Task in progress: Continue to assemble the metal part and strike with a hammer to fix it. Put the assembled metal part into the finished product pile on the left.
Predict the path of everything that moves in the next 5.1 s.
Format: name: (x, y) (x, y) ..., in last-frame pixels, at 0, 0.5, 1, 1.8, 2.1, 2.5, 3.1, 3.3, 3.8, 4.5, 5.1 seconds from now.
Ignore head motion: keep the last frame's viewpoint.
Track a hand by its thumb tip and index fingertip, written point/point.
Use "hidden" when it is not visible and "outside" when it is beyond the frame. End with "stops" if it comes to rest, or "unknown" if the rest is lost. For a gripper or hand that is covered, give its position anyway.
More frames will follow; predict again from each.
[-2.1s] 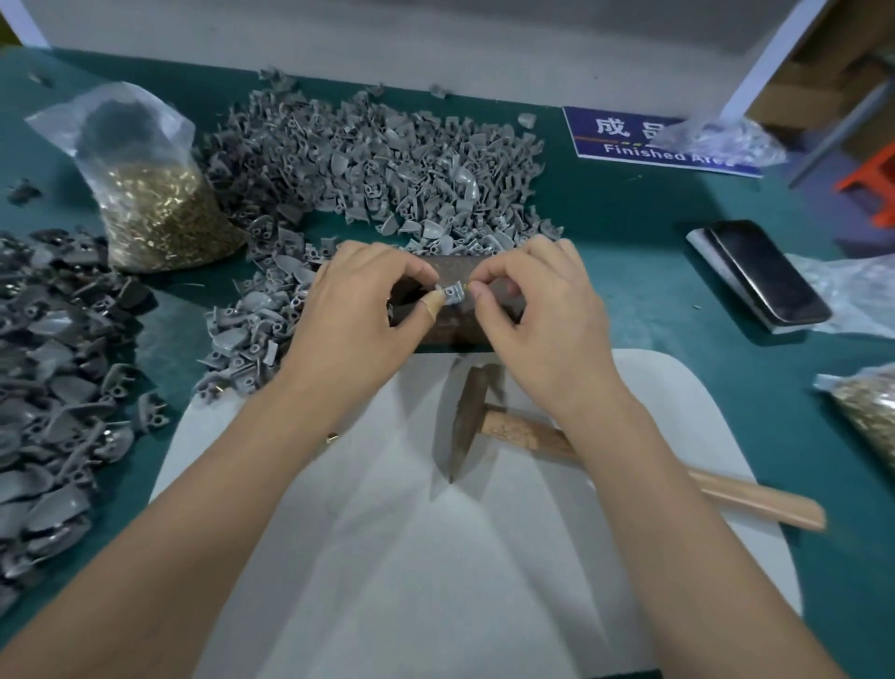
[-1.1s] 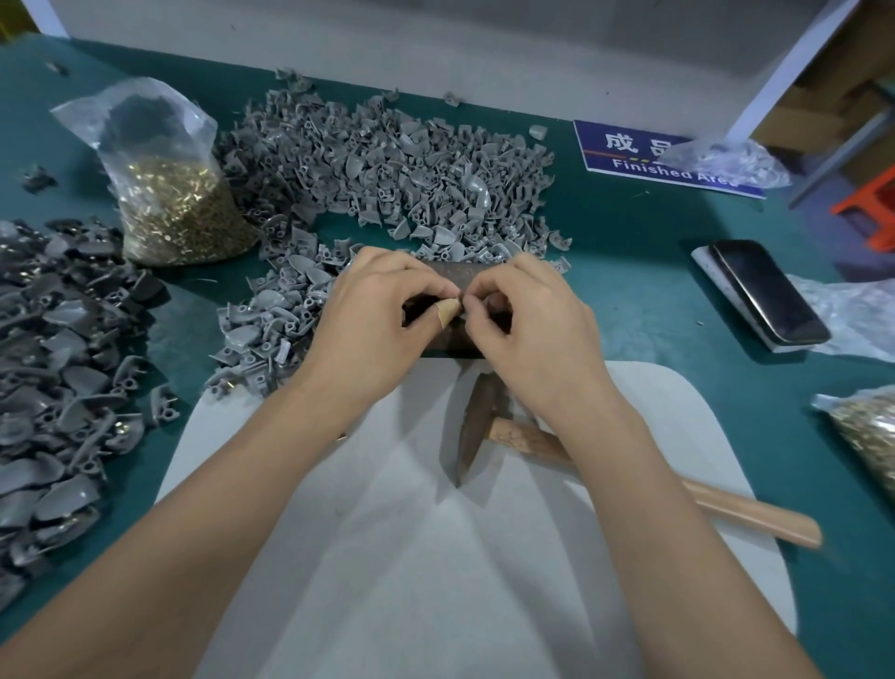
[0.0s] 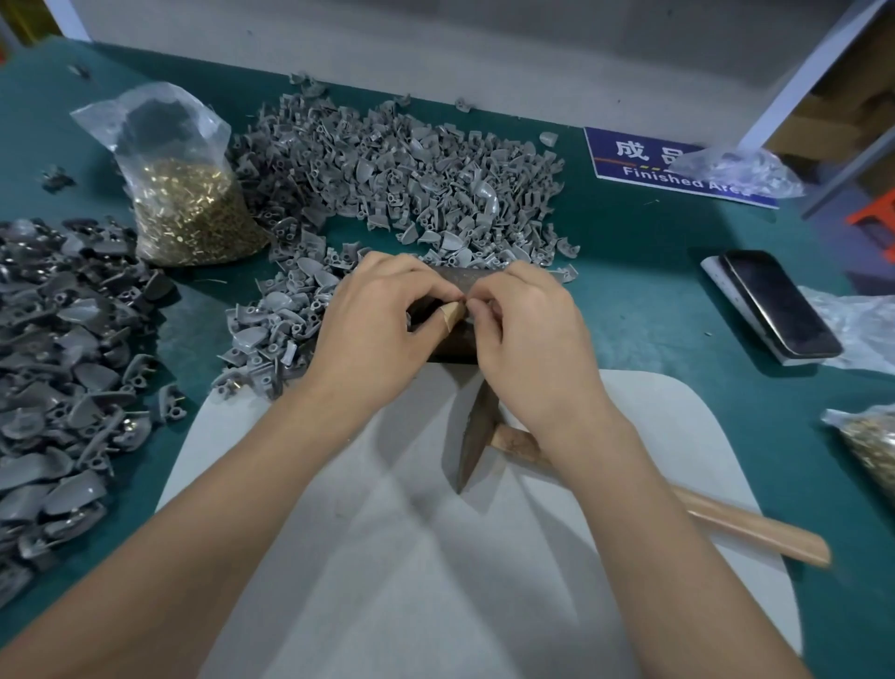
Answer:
wooden-handled hammer: (540, 454) (540, 454) (540, 454) (613, 273) (581, 304) (550, 313) (553, 315) (591, 280) (586, 431) (620, 441) (620, 441)
small gray metal part: (463, 309) (466, 310) (467, 309) (467, 320) (475, 308) (474, 316) (472, 314) (475, 309) (474, 309) (169, 407) outside
left hand: (453, 306)/(459, 295) (460, 304)/(459, 297) (461, 300)/(457, 296) (461, 310)/(456, 308) (462, 301)/(461, 293) (464, 306)/(462, 298) (461, 300)/(461, 294) (463, 298)/(463, 293) (462, 296)/(463, 297) (156, 426)/(157, 407) outside
right hand: (478, 299)/(470, 305) (478, 302)/(470, 311) (482, 296)/(479, 288) (631, 283)/(613, 299) (563, 299)/(558, 278) (550, 306)/(536, 266) (552, 305)/(539, 270) (591, 285)/(586, 238) (569, 435)/(549, 399) (193, 403)/(153, 389) outside

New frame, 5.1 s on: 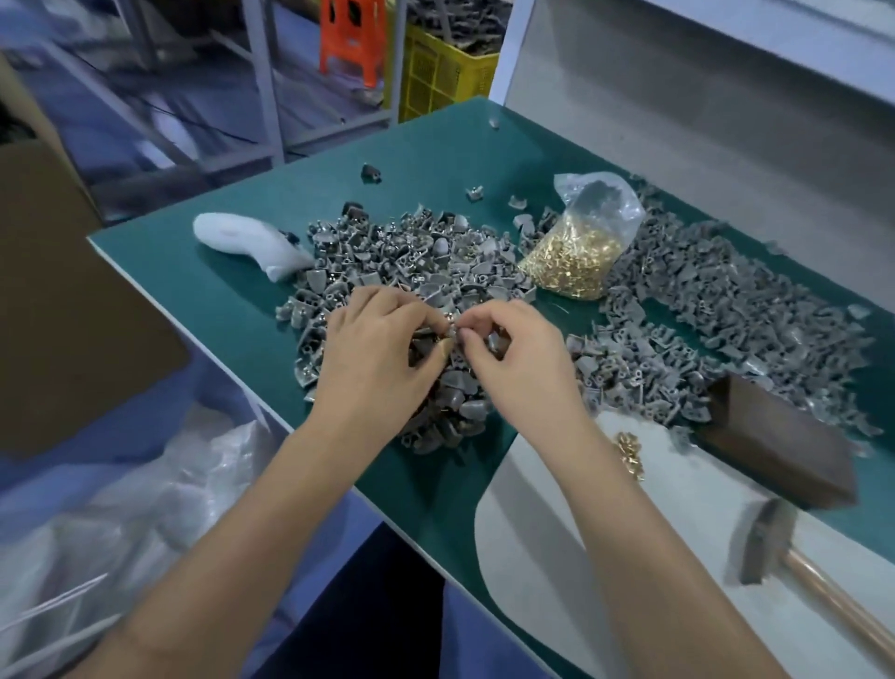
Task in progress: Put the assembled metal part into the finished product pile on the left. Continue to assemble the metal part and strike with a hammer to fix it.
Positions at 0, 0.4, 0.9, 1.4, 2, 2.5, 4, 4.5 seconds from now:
small gray metal part: hidden (644, 384) (680, 457) (700, 461) (701, 465) (797, 470) (799, 437) (794, 446)
left hand: (446, 341)/(441, 325) (569, 395)/(578, 364) (601, 474)/(592, 454) (624, 469)/(628, 453) (668, 482)/(647, 489) (821, 455)/(791, 482) (786, 432)/(773, 424) (782, 433)/(782, 427)
right hand: (464, 328)/(453, 323) (658, 385)/(644, 381) (691, 467)/(677, 457) (716, 476)/(703, 469) (707, 480)/(699, 470) (791, 476)/(805, 460) (879, 465)/(872, 468) (820, 449)/(811, 447)

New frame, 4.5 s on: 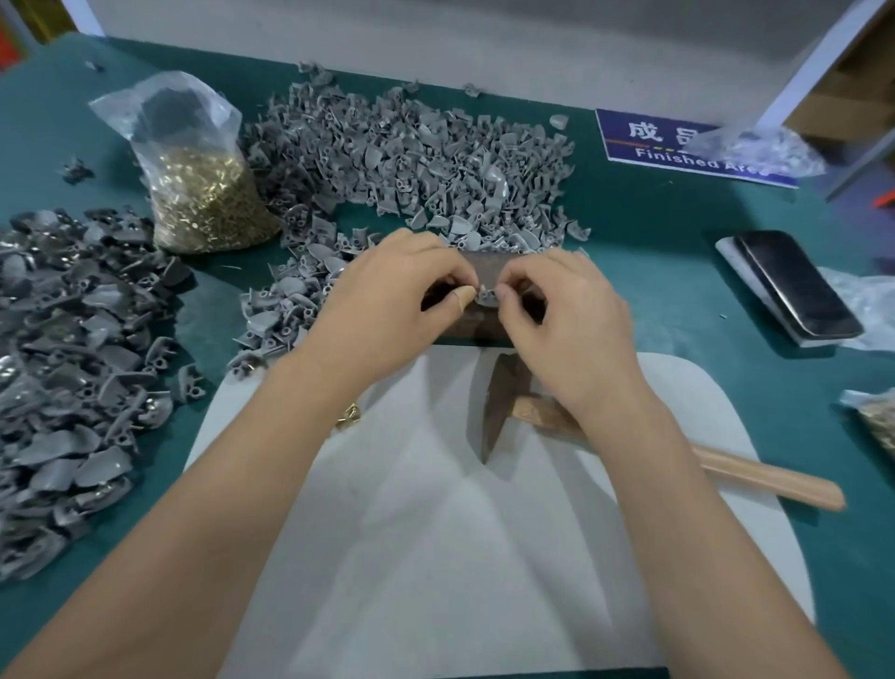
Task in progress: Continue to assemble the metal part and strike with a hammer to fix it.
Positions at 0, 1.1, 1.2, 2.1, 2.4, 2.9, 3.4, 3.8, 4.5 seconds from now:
wooden-handled hammer: (578, 427) (578, 427) (578, 427) (578, 427) (621, 454) (692, 261) (600, 304) (589, 313) (588, 319)
right hand: (506, 287)/(501, 288) (493, 273)/(486, 290) (494, 276)/(491, 293) (517, 277)/(511, 267) (562, 448)/(568, 418) (675, 265)/(666, 239) (572, 277)/(585, 294) (562, 281)/(571, 301) (567, 295)/(571, 301)

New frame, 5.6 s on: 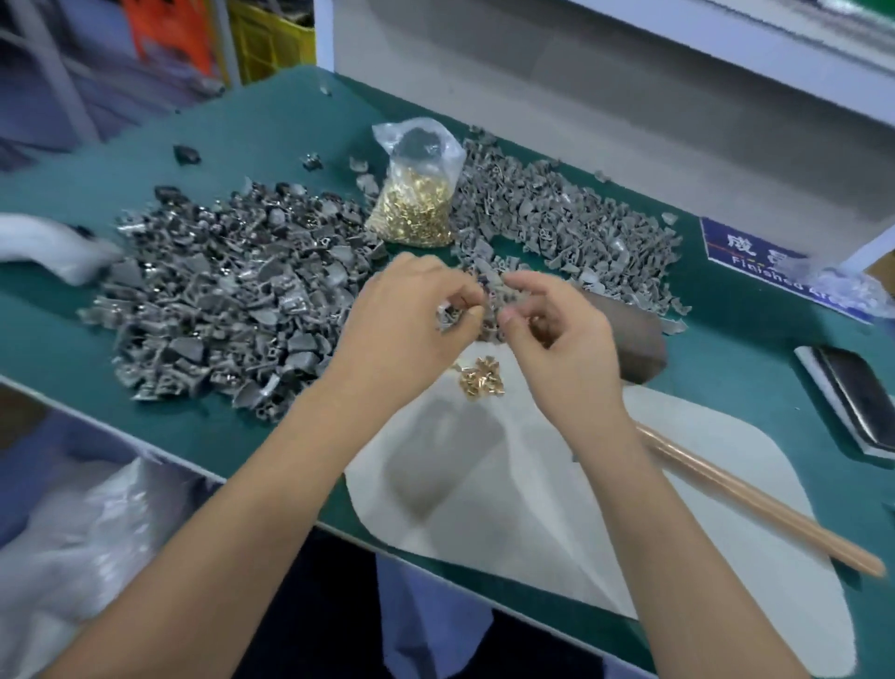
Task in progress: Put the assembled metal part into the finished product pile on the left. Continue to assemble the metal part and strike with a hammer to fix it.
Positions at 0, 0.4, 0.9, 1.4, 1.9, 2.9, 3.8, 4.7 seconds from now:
small gray metal part: (487, 308) (317, 289) hidden hidden hidden hidden hidden hidden
left hand: (473, 310)/(480, 307) (310, 296)/(309, 284) (368, 297)/(374, 281) (389, 335)/(387, 295) (389, 311)/(392, 285) (458, 342)/(463, 310) (440, 326)/(443, 312) (456, 329)/(460, 317)
right hand: (506, 315)/(501, 285) (332, 293)/(317, 286) (421, 272)/(410, 275) (490, 348)/(480, 347) (485, 353)/(476, 353) (485, 357)/(475, 358) (504, 355)/(492, 348) (488, 363)/(481, 363)

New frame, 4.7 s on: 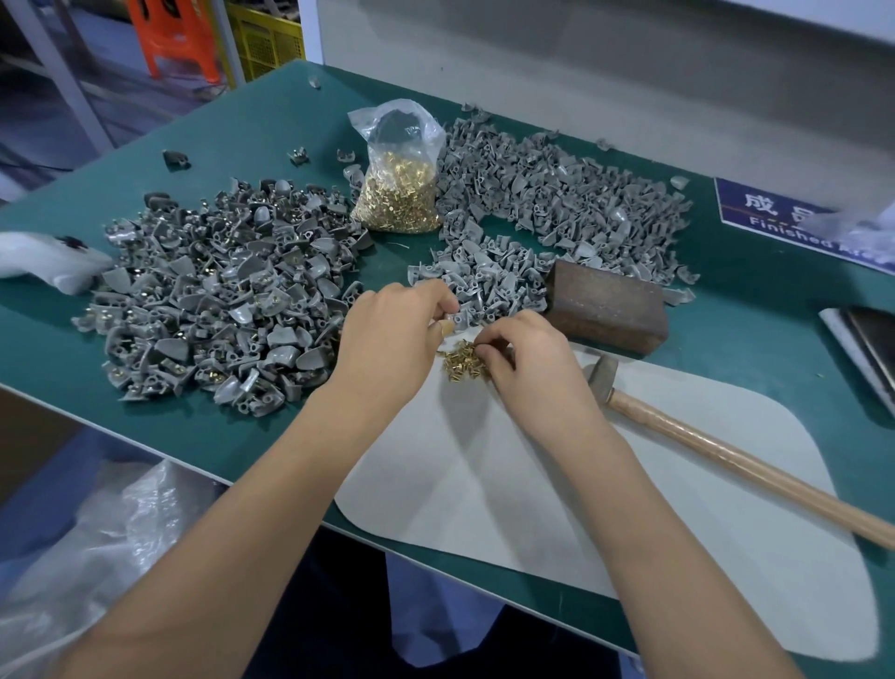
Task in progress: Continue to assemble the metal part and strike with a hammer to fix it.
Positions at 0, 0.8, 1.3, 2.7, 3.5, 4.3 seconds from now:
wooden-handled hammer: (719, 458) (719, 458) (719, 458) (719, 458) (719, 458) (693, 437)
small gray metal part: (453, 319) (494, 316) (572, 308) (615, 302) stops
left hand: (448, 313)/(452, 301) (480, 313)/(485, 299) (561, 302)/(565, 288) (598, 297)/(613, 292) (611, 298)/(615, 296) (607, 294)/(606, 293)
right hand: (484, 348)/(478, 347) (523, 322)/(505, 308) (605, 302)/(601, 295) (630, 306)/(625, 303) (629, 297)/(618, 305) (653, 440)/(661, 417)

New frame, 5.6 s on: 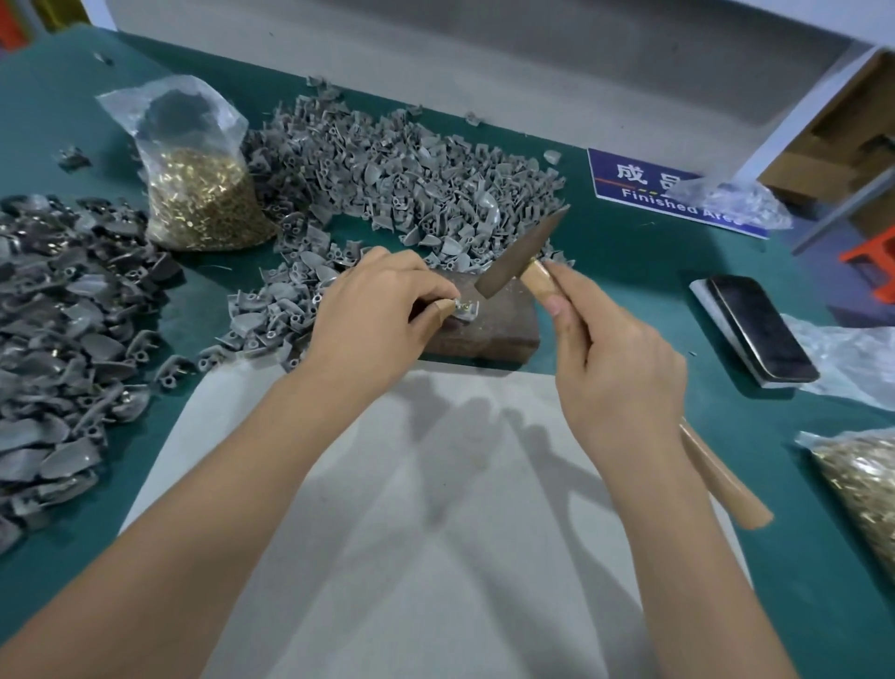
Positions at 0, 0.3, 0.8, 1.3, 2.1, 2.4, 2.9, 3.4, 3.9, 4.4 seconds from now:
wooden-handled hammer: (571, 315) (589, 303) (576, 317) (554, 336) (582, 333) (573, 340) (593, 299) (614, 380) (593, 463) (593, 463)
small gray metal part: (466, 311) (468, 314) (467, 315) (462, 315) (464, 316) (460, 313) (464, 311) (465, 309) (475, 363) (35, 366)
left hand: (452, 297)/(458, 290) (456, 298)/(459, 288) (457, 296)/(459, 289) (455, 293)/(458, 290) (453, 296)/(456, 291) (454, 296)/(455, 290) (458, 294)/(458, 289) (453, 292)/(457, 286) (452, 354)/(450, 353) (29, 394)/(21, 373)
right hand: (568, 294)/(553, 266) (586, 281)/(580, 241) (576, 299)/(563, 254) (544, 310)/(528, 261) (573, 312)/(555, 265) (547, 316)/(529, 276) (598, 291)/(598, 240) (594, 378)/(586, 335) (480, 373)/(486, 338) (52, 370)/(19, 357)

